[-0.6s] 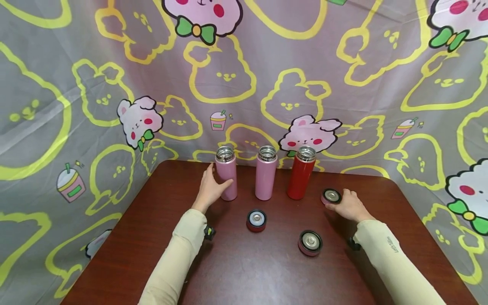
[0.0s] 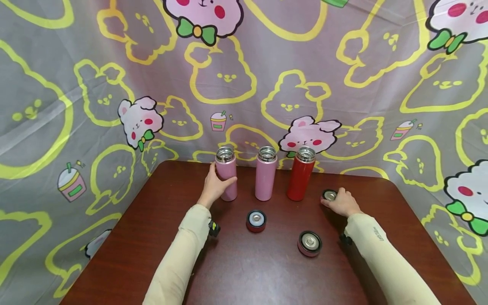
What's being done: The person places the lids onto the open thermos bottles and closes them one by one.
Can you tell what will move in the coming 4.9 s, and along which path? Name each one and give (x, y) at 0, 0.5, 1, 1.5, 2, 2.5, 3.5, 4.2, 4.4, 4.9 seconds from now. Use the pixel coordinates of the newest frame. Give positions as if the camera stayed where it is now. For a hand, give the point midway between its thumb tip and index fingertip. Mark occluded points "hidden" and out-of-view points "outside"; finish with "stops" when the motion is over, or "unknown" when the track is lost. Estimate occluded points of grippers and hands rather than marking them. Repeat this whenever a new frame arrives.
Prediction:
pink thermos bottle: (226, 175) (227, 175) (226, 175) (223, 179) (221, 189) (223, 202) (254, 222) (274, 227) (276, 228) (278, 230)
pink thermos lid with steel top: (329, 197) (329, 196) (329, 196) (331, 199) (333, 203) (335, 206) (329, 207) (319, 201) (317, 199) (311, 195)
left hand: (226, 168) (226, 167) (227, 169) (224, 173) (222, 182) (224, 194) (258, 217) (279, 221) (281, 222) (283, 224)
right hand: (331, 197) (330, 197) (329, 197) (331, 198) (332, 204) (334, 206) (327, 207) (315, 199) (313, 198) (307, 193)

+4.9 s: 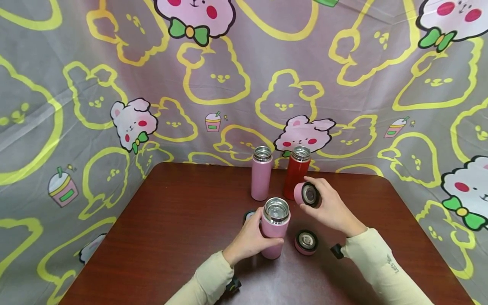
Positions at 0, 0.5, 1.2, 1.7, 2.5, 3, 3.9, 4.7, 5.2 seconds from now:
pink thermos lid with steel top: (307, 194) (307, 192) (309, 192) (309, 195) (309, 193) (310, 195) (290, 201) (283, 204) (280, 206)
right hand: (302, 192) (304, 191) (307, 192) (305, 194) (309, 196) (310, 193) (293, 198) (285, 200) (282, 203)

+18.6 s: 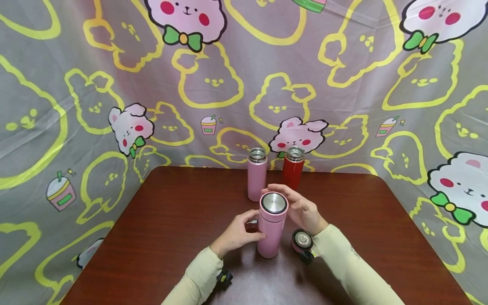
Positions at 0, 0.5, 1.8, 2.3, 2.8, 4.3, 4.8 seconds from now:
right hand: (278, 196) (272, 201) (276, 202) (277, 203) (276, 204) (278, 207) (277, 202)

